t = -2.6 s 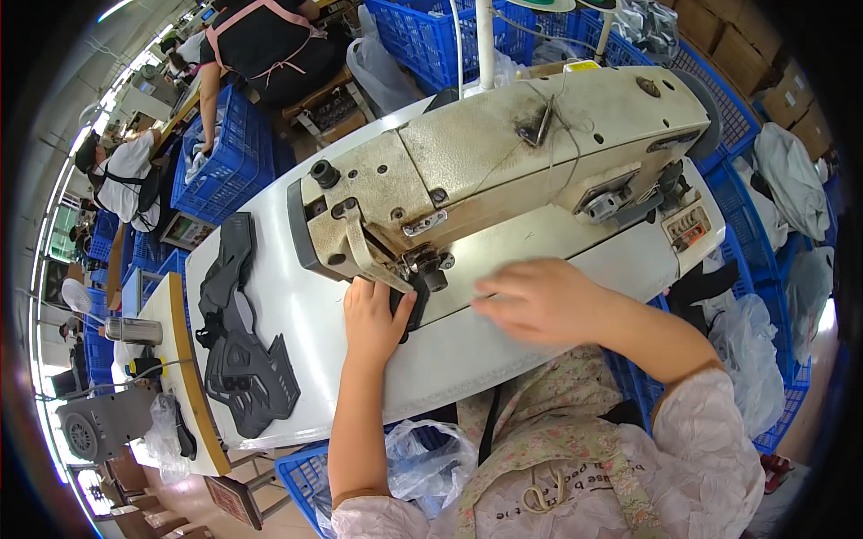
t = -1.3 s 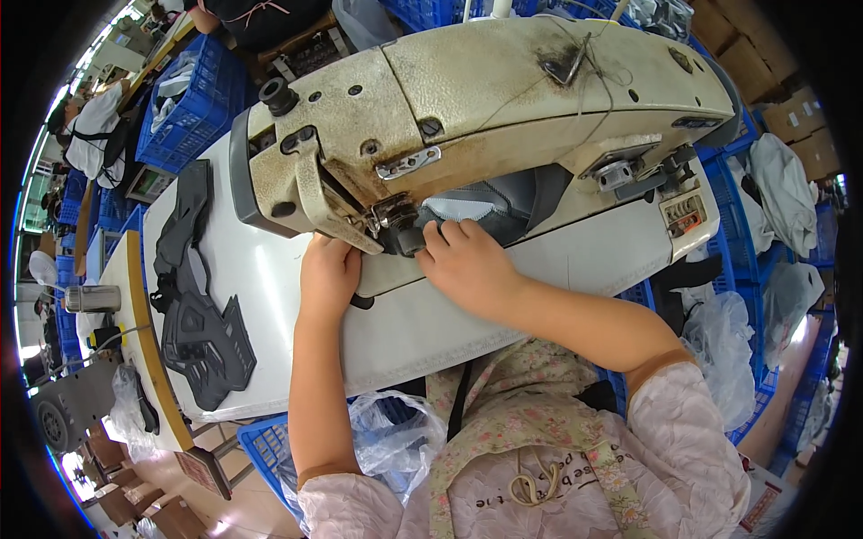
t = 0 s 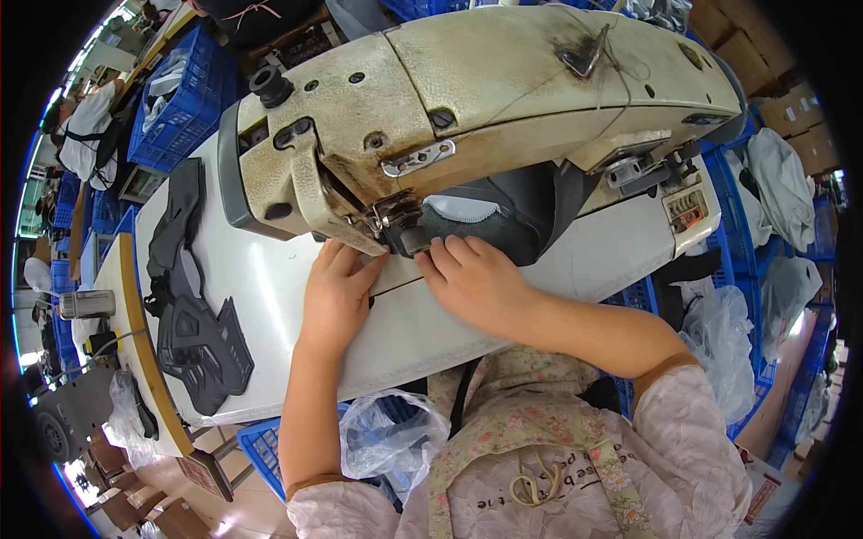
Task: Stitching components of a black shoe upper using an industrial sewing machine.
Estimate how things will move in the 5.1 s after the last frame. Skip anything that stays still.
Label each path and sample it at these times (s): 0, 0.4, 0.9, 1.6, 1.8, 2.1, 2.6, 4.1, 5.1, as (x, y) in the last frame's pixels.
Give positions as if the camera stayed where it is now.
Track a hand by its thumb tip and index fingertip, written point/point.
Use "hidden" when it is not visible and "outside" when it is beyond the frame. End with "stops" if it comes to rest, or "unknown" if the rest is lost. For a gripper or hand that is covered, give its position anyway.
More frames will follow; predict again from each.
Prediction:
black shoe upper: (472, 218) (471, 213) (470, 207) (469, 205) (466, 206) (463, 207) (462, 206) (441, 181) (283, 156)
left hand: (360, 280)/(382, 259) (355, 265)/(372, 245) (344, 253)/(365, 230) (339, 239)/(353, 226) (340, 238)/(351, 230) (336, 246)/(348, 230) (335, 245)/(349, 227) (317, 214)/(319, 193) (296, 224)/(286, 218)
right hand: (442, 281)/(428, 249) (435, 276)/(431, 256) (427, 270)/(423, 252) (417, 262)/(413, 245) (416, 264)/(412, 248) (414, 265)/(410, 248) (413, 268)/(414, 251) (682, 225)/(673, 212) (418, 152)/(424, 140)

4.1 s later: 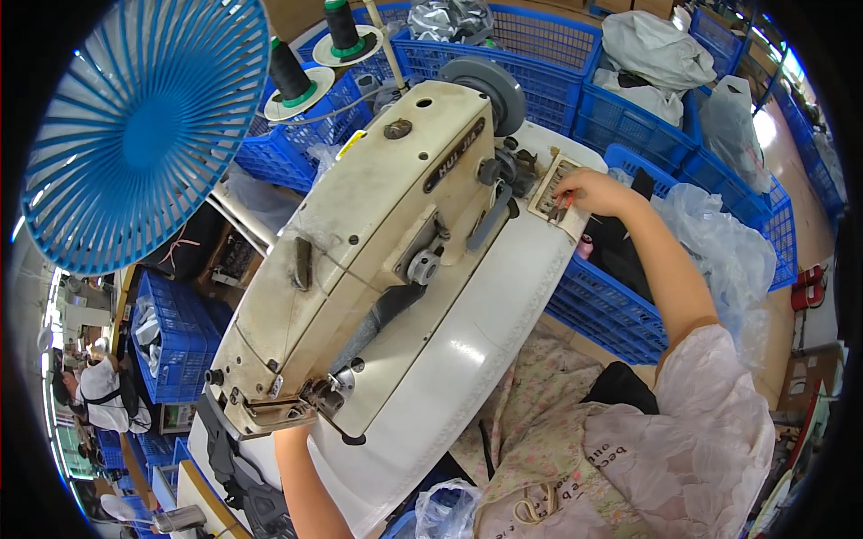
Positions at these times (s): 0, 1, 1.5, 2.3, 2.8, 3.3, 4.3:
black shoe upper: (378, 317) (262, 366) (265, 363) (258, 368) outside outside outside
orange thread snips: (560, 202) hidden hidden hidden (394, 509) outside outside
left hand: (309, 392)/(302, 376) (299, 406)/(289, 405) (300, 395)/(286, 397) (278, 402)/(274, 404) outside outside outside
right hand: (573, 200)/(559, 197) (331, 325)/(331, 312) (334, 302)/(340, 295) (347, 303)/(361, 307) (442, 466)/(430, 451) outside outside

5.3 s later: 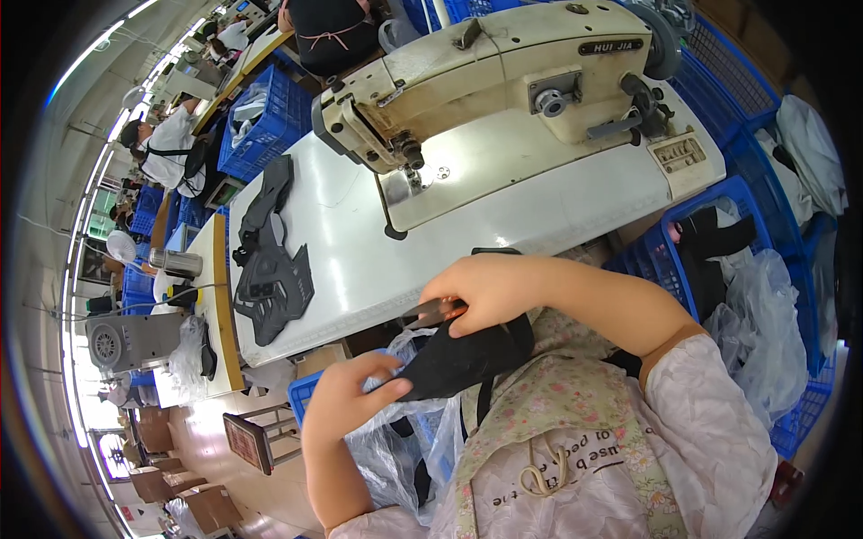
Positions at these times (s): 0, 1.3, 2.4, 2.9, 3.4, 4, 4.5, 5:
black shoe upper: (465, 356) (405, 352) hidden hidden hidden hidden hidden hidden
black shoe upper: (267, 245) (267, 245) (267, 245) (268, 252) (218, 250) (271, 276) (353, 312) (404, 267)
orange thread snips: (437, 313) (516, 315) (477, 312) (515, 291) (588, 213) (680, 155) stops
small black fabric panel: hidden hidden hidden hidden hidden (692, 273) (687, 273) (504, 265)
left hand: (406, 386)/(396, 370) (437, 376)/(439, 351) outside (316, 311)/(298, 269) (186, 284)/(180, 284) (343, 332)/(337, 306) (357, 317)/(347, 304) (495, 221)/(481, 196)
right hand: (458, 336)/(437, 317) (518, 334)/(528, 317) (489, 312)/(483, 303) (513, 314)/(504, 293) (602, 224)/(582, 216) (697, 248)/(699, 239) (685, 297)/(698, 284) (638, 305)/(613, 256)

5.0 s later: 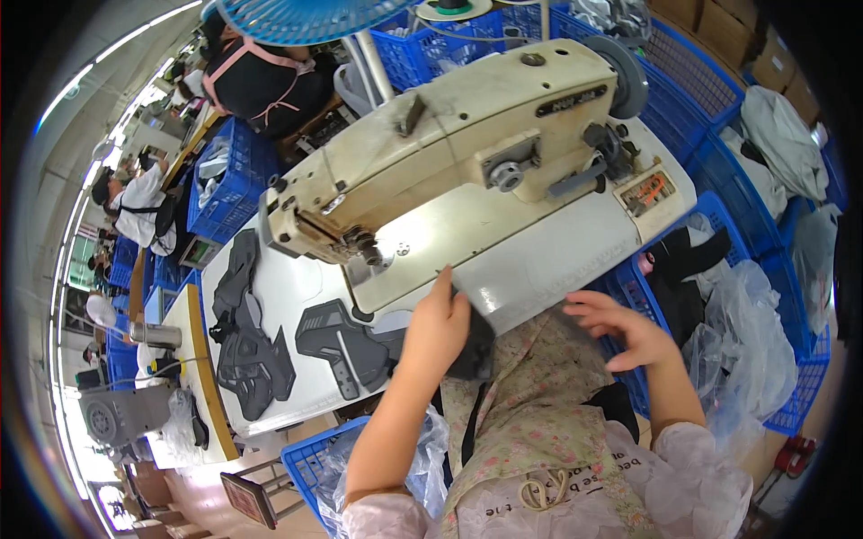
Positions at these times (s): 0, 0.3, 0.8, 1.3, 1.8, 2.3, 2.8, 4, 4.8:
black shoe upper: (378, 348) (430, 321) (440, 311) (443, 306) (443, 307) (444, 313) (444, 317) (446, 310) (445, 306)
small black fabric panel: (475, 344) (527, 290) (434, 272) (417, 269) (417, 268) (419, 273) stops
left hand: (463, 297)/(448, 269) (411, 322)/(387, 295) (420, 308)/(376, 285) (420, 312)/(385, 274) (413, 303)/(385, 276) (418, 310)/(386, 278) unknown
right hand: (612, 368)/(585, 321) (540, 342)/(536, 283) (469, 291)/(453, 253) (449, 274)/(424, 269) (447, 275)/(425, 275) (446, 280)/(428, 280) (446, 282)/(431, 275) (433, 316)/(424, 295) (432, 317)/(425, 297)

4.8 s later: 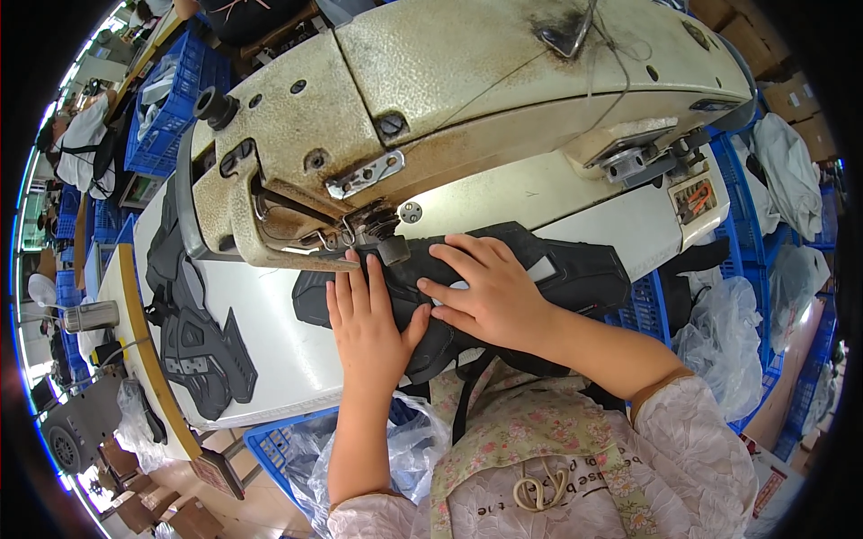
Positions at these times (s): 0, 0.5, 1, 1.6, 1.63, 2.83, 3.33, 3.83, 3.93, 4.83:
black shoe upper: (456, 299) (450, 291) (442, 289) (445, 284) (444, 285) (442, 281) (439, 277) (437, 266) (436, 265) (415, 302)
small black fabric panel: (425, 264) (422, 253) (418, 252) (428, 245) (428, 246) (423, 243) (422, 235) hidden hidden hidden
left hand: (421, 306)/(369, 260) (412, 287)/(364, 243) (409, 277)/(358, 232) (414, 280)/(360, 238) (413, 281)/(359, 238) (411, 279)/(351, 244) (405, 262)/(347, 228) (398, 246)/(353, 222) (397, 248)/(349, 223) (387, 263)/(352, 233)
right hand: (439, 313)/(429, 286) (433, 292)/(420, 267) (433, 281)/(415, 256) (433, 284)/(420, 259) (433, 284)/(420, 259) (436, 285)/(427, 262) (432, 270)/(422, 247) (422, 251)/(413, 228) (422, 252)/(413, 228) (427, 281)/(415, 253)

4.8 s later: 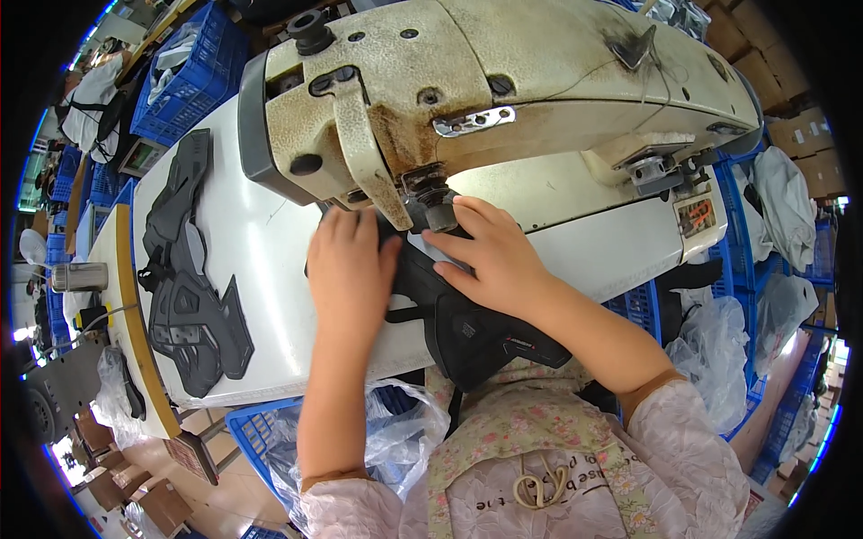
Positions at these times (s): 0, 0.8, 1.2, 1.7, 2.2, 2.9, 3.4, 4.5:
black shoe upper: (429, 286) (421, 278) (417, 261) (412, 258) (409, 252) (393, 267) (385, 274) (373, 268)
small black fabric panel: hidden hidden hidden hidden hidden (440, 256) (424, 268) (405, 265)
left hand: (404, 244)/(370, 210) (397, 242)/(368, 196) (391, 229)/(372, 202) (394, 229)/(373, 203) (398, 227)/(370, 183) (382, 235)/(366, 206) (376, 251)/(387, 223) (363, 240)/(377, 223)
right hand: (444, 266)/(434, 236) (431, 255)/(423, 224) (425, 240)/(423, 209) (428, 241)/(431, 217) (430, 236)/(417, 202) (468, 231)/(439, 219) (452, 254)/(424, 235) (436, 263)/(409, 249)

